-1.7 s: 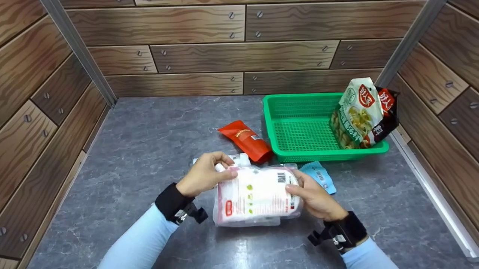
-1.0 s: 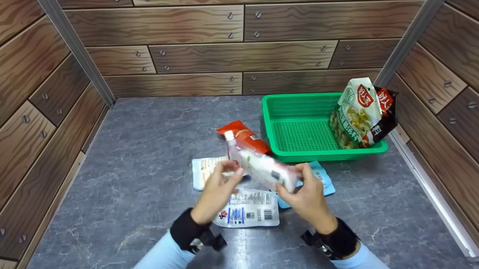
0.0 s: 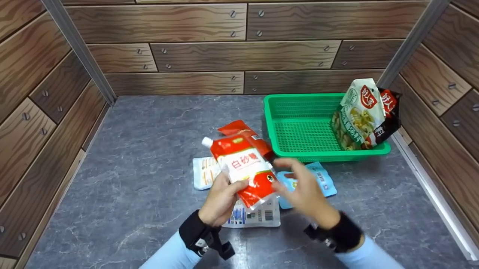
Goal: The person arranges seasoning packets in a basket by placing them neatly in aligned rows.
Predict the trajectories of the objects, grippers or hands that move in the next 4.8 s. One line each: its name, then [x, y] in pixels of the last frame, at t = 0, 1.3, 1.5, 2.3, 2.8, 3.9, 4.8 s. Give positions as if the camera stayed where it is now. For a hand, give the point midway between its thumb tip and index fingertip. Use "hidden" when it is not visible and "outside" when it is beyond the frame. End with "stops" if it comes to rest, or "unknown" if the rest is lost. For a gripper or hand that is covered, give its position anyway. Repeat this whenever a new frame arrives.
red and white spouted sugar pouch: [245, 167] [275, 188] [275, 188] [285, 175] [310, 135] [340, 109] [342, 122]
left hand: [254, 175] [278, 190] [278, 190] [271, 177] [269, 156] [285, 152] [283, 152]
right hand: [277, 177] [290, 163] [291, 162] [302, 157] [331, 118] [357, 96] [361, 111]

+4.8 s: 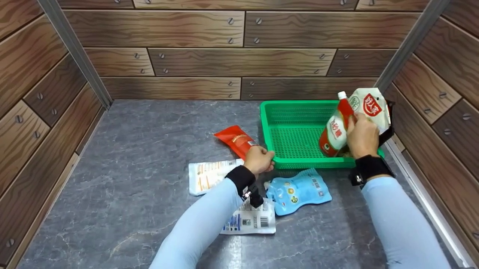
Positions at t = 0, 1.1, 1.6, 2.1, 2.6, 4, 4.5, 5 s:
red dried chili packet: [239, 141] [239, 141] [239, 141] [246, 144] [244, 142] [250, 203] [255, 188] [252, 179]
left hand: [279, 158] [269, 151] [239, 142] [250, 144] [245, 144] [257, 196] [255, 186] [256, 183]
right hand: [356, 119] [354, 118] [290, 170] [269, 188] [270, 185] [267, 177] [276, 164] [268, 167]

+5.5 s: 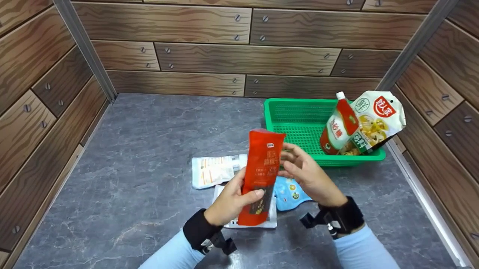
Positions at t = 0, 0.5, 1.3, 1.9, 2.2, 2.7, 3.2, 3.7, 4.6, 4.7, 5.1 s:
red dried chili packet: [261, 177] [267, 180] [295, 170] [320, 144] [328, 129] [329, 115] [328, 123] [327, 126] stops
left hand: [270, 179] [270, 184] [266, 156] [280, 152] [281, 152] [280, 151] [280, 151] [280, 151] [278, 151] [273, 148] [233, 138]
right hand: [286, 155] [283, 166] [308, 153] [338, 133] [345, 120] [347, 115] [341, 120] [340, 125] [345, 120] [342, 121] [276, 153]

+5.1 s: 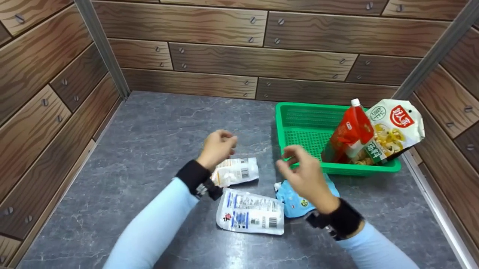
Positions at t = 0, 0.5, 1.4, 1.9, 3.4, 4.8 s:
pale blue salt packet with orange band: [232, 172] [232, 172] [227, 171] [227, 170] [230, 167] [247, 159]
left hand: [243, 141] [214, 159] [215, 170] [219, 174] [229, 164] [237, 164]
right hand: [286, 159] [260, 163] [258, 170] [256, 170] [259, 158] [267, 160]

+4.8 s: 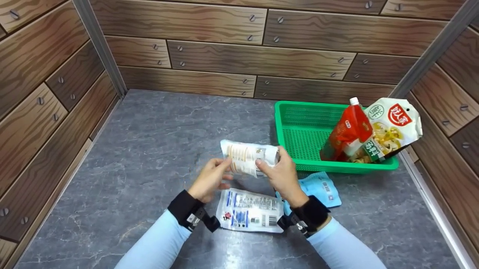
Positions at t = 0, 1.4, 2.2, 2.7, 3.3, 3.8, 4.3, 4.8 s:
pale blue salt packet with orange band: [249, 158] [243, 168] [256, 178] [268, 184] [287, 181] [294, 173] [318, 140] [325, 120]
left hand: [237, 162] [248, 164] [267, 177] [275, 178] [272, 150] [284, 156] [290, 159] [291, 161]
right hand: [267, 159] [261, 162] [271, 165] [283, 167] [306, 166] [316, 162] [341, 133] [346, 121]

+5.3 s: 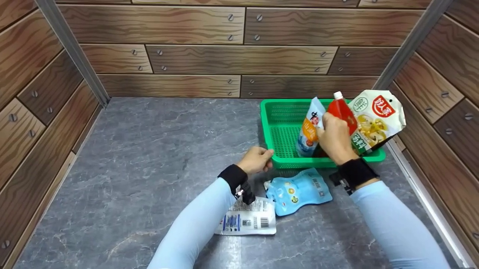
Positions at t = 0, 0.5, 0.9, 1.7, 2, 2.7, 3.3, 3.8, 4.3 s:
white salt packet with blue print: [246, 217] [246, 217] [246, 217] [246, 217] [241, 214] [242, 215] [244, 214] [243, 212] [246, 203]
left hand: [279, 161] [279, 160] [275, 162] [220, 192] [220, 206] [220, 214] [226, 214] [227, 207] [223, 197]
right hand: [326, 132] [324, 139] [327, 133] [273, 204] [271, 208] [271, 209] [272, 213] [273, 217] [273, 209]

